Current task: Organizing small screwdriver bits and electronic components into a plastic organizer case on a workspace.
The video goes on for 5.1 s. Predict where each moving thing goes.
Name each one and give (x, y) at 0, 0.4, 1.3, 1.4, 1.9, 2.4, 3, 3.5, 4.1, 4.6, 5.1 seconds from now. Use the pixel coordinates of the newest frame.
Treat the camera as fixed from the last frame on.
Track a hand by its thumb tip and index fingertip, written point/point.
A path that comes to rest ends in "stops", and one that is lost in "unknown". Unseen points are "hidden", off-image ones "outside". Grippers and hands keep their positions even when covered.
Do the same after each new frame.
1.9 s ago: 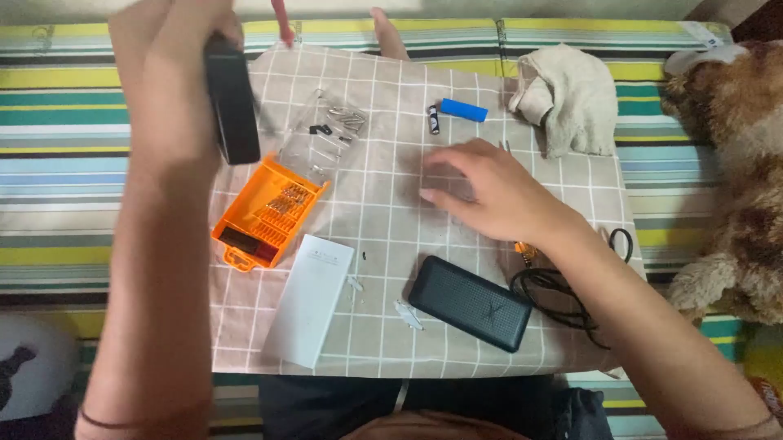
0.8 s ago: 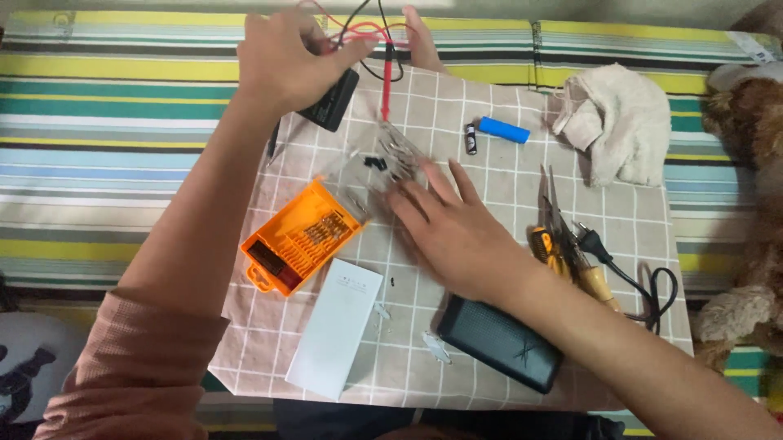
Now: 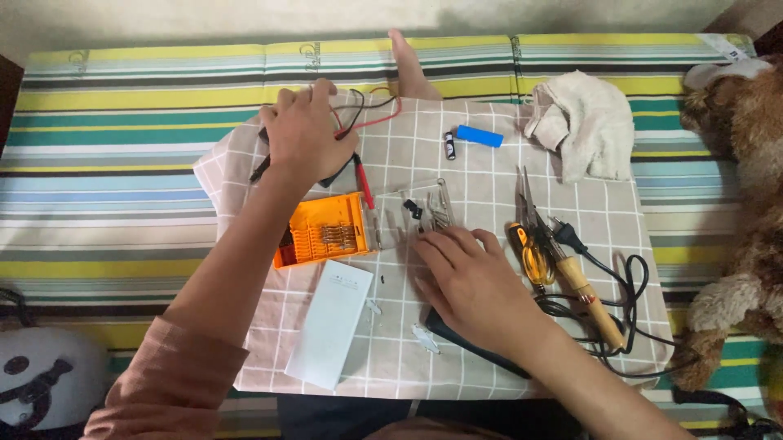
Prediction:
black multimeter with test leads: (328, 165) (337, 151) (312, 160) stops
small metal screwdriver bit: hidden hidden hidden hidden hidden hidden hidden (450, 215) (394, 245) (391, 272) (310, 249)
left hand: (355, 133)/(332, 98) (371, 152)/(354, 116) (352, 232)/(323, 190) (344, 245)/(305, 202) (324, 245)/(287, 211) (322, 241)/(278, 208) (324, 254)/(273, 212) (318, 250)/(279, 212) (346, 261)/(335, 245) (394, 281)/(389, 266) (303, 252)/(303, 247)
right hand: (418, 280)/(414, 244) (427, 288)/(416, 252) (453, 284)/(437, 258) (451, 276)/(437, 252) (445, 229)/(446, 212) (447, 229)/(454, 228) (453, 225)/(460, 230) (455, 209)/(456, 209) (400, 239)/(400, 242) (397, 264)/(399, 265) (406, 246)/(407, 256)

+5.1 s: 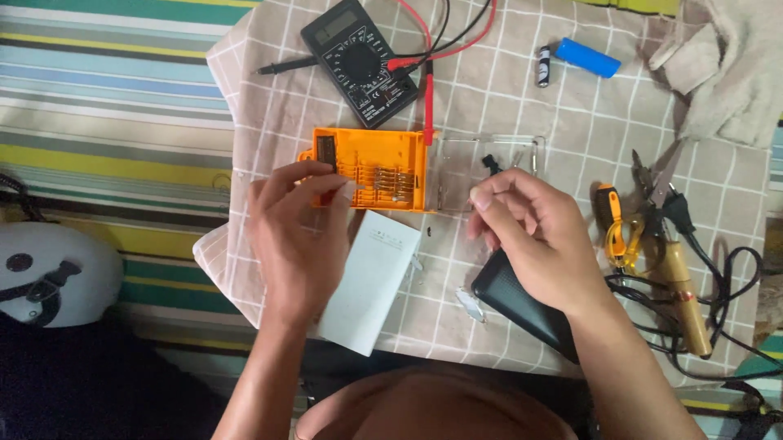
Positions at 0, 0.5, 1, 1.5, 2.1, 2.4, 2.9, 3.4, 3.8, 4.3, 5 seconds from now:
small metal screwdriver bit: (351, 185) (374, 193) (381, 188) (386, 191) hidden hidden hidden hidden hidden hidden hidden
left hand: (343, 188)/(343, 181) (370, 193)/(365, 198) (378, 191)/(369, 195) (384, 199)/(369, 199) (379, 193)/(302, 130) (375, 194)/(310, 125) (374, 187)/(320, 135) (366, 187)/(322, 141) (363, 188)/(322, 143) (361, 188)/(321, 143) (388, 208)/(393, 197)
right hand: (475, 199)/(473, 211) (472, 204)/(470, 211) (468, 209)/(466, 216) (468, 207)/(468, 217) (464, 207)/(466, 215) (468, 202)/(471, 215) (463, 199)/(475, 190) (443, 202)/(459, 169) (441, 189)/(460, 158) (437, 167)/(446, 143) (437, 194)/(441, 155)

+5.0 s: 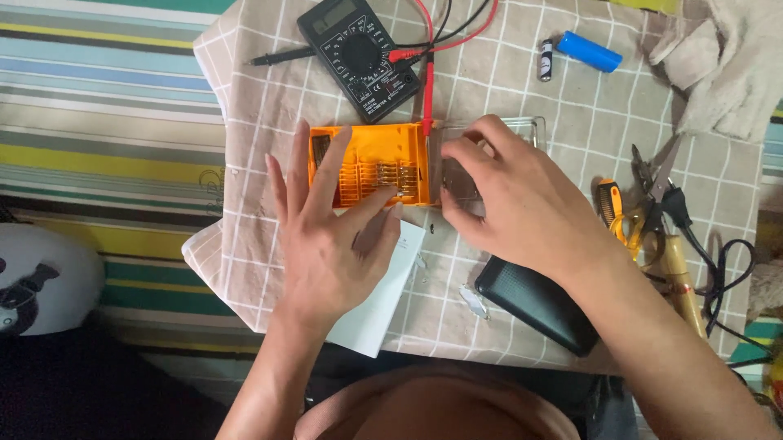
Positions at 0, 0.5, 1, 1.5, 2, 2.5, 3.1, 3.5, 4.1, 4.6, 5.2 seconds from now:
left hand: (392, 207)/(397, 195) (401, 206)/(388, 190) (416, 228)/(391, 180) (357, 175)/(352, 170) (377, 176)/(364, 183) (379, 179)/(367, 195) (387, 180)/(369, 194) (385, 188)/(371, 205) stops
right hand: (442, 193)/(446, 152) (446, 196)/(447, 151) (447, 198)/(448, 155) (445, 195)/(445, 156) (447, 194)/(445, 155) (447, 195)/(450, 156) (450, 202)/(455, 147) (506, 201)/(514, 171) (453, 210)/(455, 170) (435, 221)/(453, 180) (448, 211)/(455, 135)

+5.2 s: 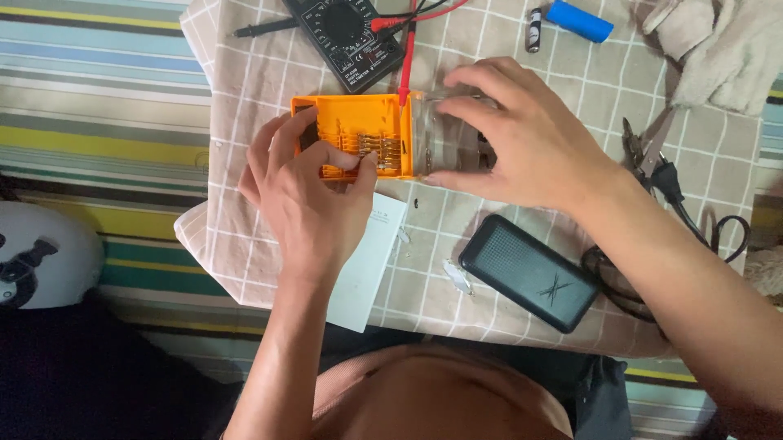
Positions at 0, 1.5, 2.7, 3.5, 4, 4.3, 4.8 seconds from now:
small metal screwdriver bit: hidden hidden hidden (435, 160) (401, 170) (388, 166) (366, 159)
left hand: (364, 163)/(347, 179) (366, 165)/(342, 174) (367, 164)/(344, 170) (394, 161)/(396, 162) (391, 159)/(390, 167) (377, 159)/(378, 162) (364, 162)/(359, 166)
right hand: (430, 183)/(438, 105) (504, 158)/(504, 130) (506, 182)/(514, 160) (450, 156)/(453, 145) (405, 176)/(409, 169) (393, 169)/(394, 162) (451, 140)/(451, 139)

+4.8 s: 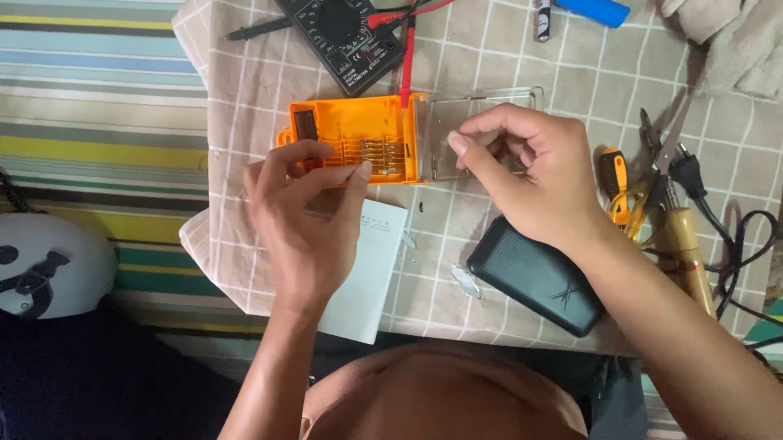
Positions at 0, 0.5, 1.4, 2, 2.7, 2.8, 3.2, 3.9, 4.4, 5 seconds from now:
small metal screwdriver bit: hidden hidden hidden hidden hidden hidden hidden (498, 167) (513, 137) (444, 216)
left hand: (364, 168)/(359, 172) (366, 167)/(358, 184) (363, 169)/(349, 185) (359, 170)/(353, 173) (363, 172)/(354, 171) (360, 170)/(354, 168) (360, 166)/(355, 168) (363, 166)/(356, 169) (360, 172)/(357, 168) (448, 240)/(443, 182)
right hand: (454, 143)/(454, 141) (457, 143)/(457, 138) (456, 142)/(459, 142) (536, 102)/(527, 99) (491, 168)/(498, 147) (492, 163)/(497, 150) (497, 172)/(497, 162) (503, 171)/(497, 176) (512, 147)/(514, 150) (442, 224)/(460, 188)

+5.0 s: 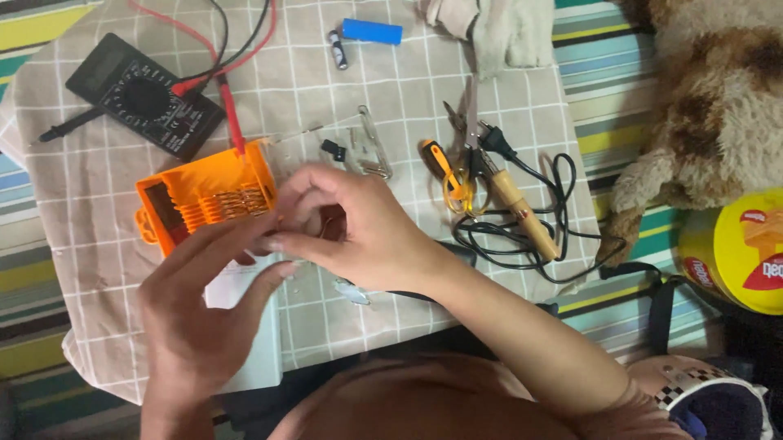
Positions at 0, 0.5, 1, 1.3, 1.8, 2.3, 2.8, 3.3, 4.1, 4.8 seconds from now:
small metal screwdriver bit: (269, 242) (235, 249) (166, 231) (161, 216) (164, 211) (133, 213) (68, 227) (183, 199) (204, 195) (208, 193)
left hand: (296, 261)/(267, 213) (236, 245)/(217, 239) (151, 231)/(139, 231) (157, 222)/(157, 222) (157, 217)/(155, 215) (119, 222)/(122, 214) (44, 240)/(80, 231) (176, 203)/(176, 205) (198, 195)/(190, 208) (206, 195)/(189, 208)
right hand: (270, 250)/(277, 213) (287, 200)/(284, 197) (365, 159)/(378, 123) (329, 198)/(338, 150) (325, 201)/(329, 162) (330, 198)/(331, 161) stops

